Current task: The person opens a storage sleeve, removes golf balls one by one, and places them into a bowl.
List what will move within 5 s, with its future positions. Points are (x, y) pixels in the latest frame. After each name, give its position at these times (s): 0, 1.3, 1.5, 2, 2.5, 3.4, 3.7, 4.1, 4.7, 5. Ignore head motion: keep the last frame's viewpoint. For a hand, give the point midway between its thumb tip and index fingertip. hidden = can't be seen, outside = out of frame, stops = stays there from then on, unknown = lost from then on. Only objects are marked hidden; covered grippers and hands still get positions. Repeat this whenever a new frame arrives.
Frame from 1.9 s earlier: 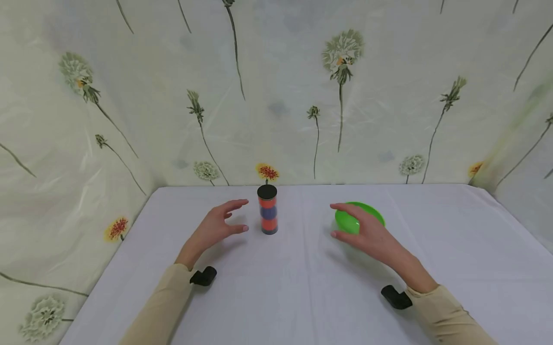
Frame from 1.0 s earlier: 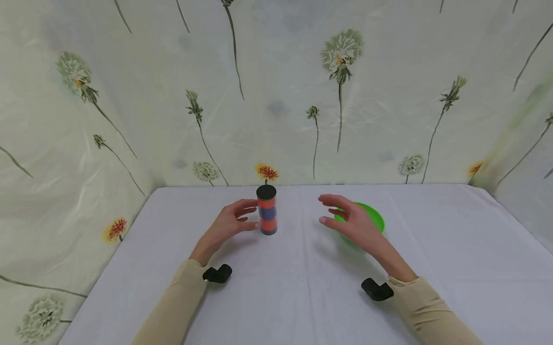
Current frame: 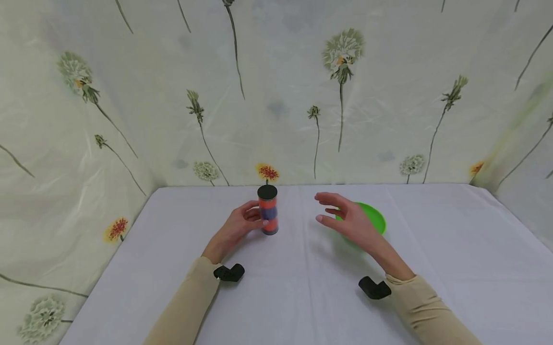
clear plastic storage sleeve: (269, 214) (268, 217) (269, 217) (270, 218) (272, 219) (277, 222) stops
black round cap: (267, 193) (281, 199) (284, 201) (289, 203) (296, 208) (304, 216) (303, 215) (305, 217) stops
orange golf ball: (268, 203) (275, 207) (277, 208) (280, 209) (287, 212) (293, 218) (293, 218) (294, 220) stops
blue golf ball: (269, 214) (267, 217) (268, 217) (269, 218) (272, 218) (277, 222) stops
orange golf ball: (270, 225) (260, 230) (260, 229) (258, 226) (258, 224) (262, 224) stops
left hand: (278, 212) (277, 216) (279, 216) (279, 215) (284, 217) (289, 221) stops
right hand: (326, 205) (326, 206) (326, 206) (322, 207) (317, 210) (313, 214) (312, 214) (313, 216) stops

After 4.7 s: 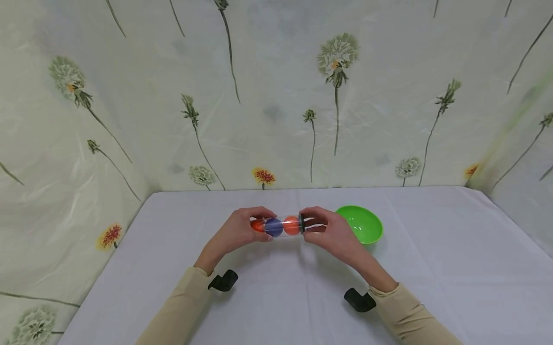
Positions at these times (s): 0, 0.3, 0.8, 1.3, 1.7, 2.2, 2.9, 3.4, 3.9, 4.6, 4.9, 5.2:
clear plastic storage sleeve: (274, 227) (274, 228) (275, 229) (274, 230) (272, 229) (272, 229) (272, 230) (273, 232) (268, 229) (263, 228) stops
orange golf ball: (291, 225) (293, 226) (292, 228) (292, 228) (289, 228) (289, 227) (289, 228) (291, 230) (286, 228) (281, 226) stops
blue golf ball: (274, 227) (274, 228) (274, 230) (274, 230) (271, 230) (271, 229) (271, 230) (272, 233) (268, 230) (262, 229) stops
orange golf ball: (257, 226) (259, 227) (259, 228) (258, 228) (256, 227) (256, 227) (255, 228) (255, 231) (251, 228) (247, 228) stops
left hand: (285, 227) (287, 228) (287, 229) (286, 229) (283, 229) (284, 228) (283, 229) (283, 232) (278, 229) (275, 228) stops

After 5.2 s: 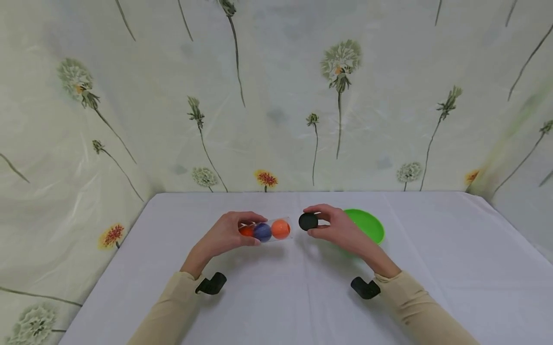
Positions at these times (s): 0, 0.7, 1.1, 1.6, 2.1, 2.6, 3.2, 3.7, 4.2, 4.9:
black round cap: (308, 221) (302, 217) (297, 217) (292, 217) (290, 220) stops
right hand: (315, 221) (310, 216) (306, 215) (300, 215) (299, 219) (301, 221) (301, 218) (302, 213) (306, 218) (299, 224)

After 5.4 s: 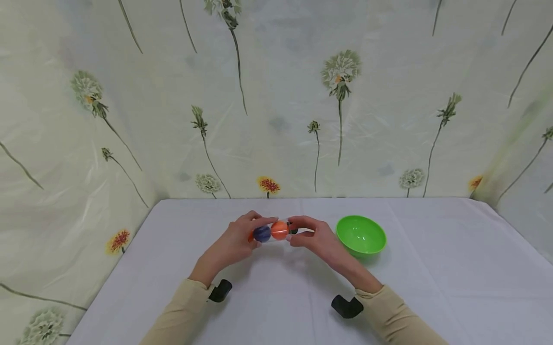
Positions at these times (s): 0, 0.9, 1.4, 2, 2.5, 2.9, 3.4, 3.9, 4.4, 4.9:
orange golf ball: (279, 230) (279, 233) (278, 234) (288, 235) (292, 232) (300, 229) (314, 227) (333, 221) (350, 218) (360, 225)
right hand: (297, 227) (296, 230) (295, 232) (297, 231) (301, 228) (309, 225) (321, 224) (339, 218) (355, 216) (366, 223)

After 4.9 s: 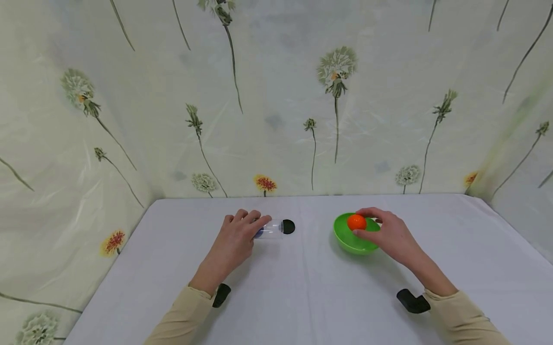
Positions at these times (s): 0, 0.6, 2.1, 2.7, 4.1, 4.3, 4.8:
right hand: (363, 221) (363, 230) (338, 220) (313, 222) (294, 227) stops

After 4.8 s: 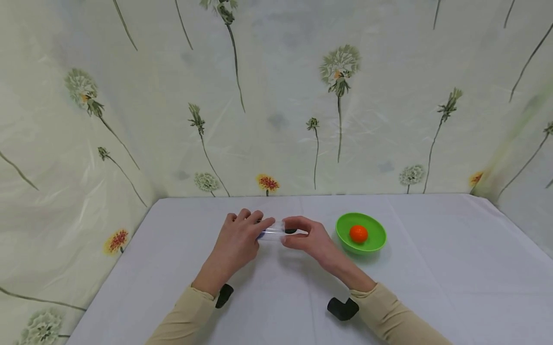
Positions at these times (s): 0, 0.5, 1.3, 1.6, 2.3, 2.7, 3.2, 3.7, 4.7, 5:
blue golf ball: (261, 234) (265, 231) (286, 230) (288, 229) (295, 228) (306, 227) (319, 222) (338, 217) (369, 218) (371, 224)
right hand: (293, 228) (291, 228) (295, 226) (296, 226) (304, 224) (313, 223) (326, 218) (344, 214) (375, 215) (375, 220)

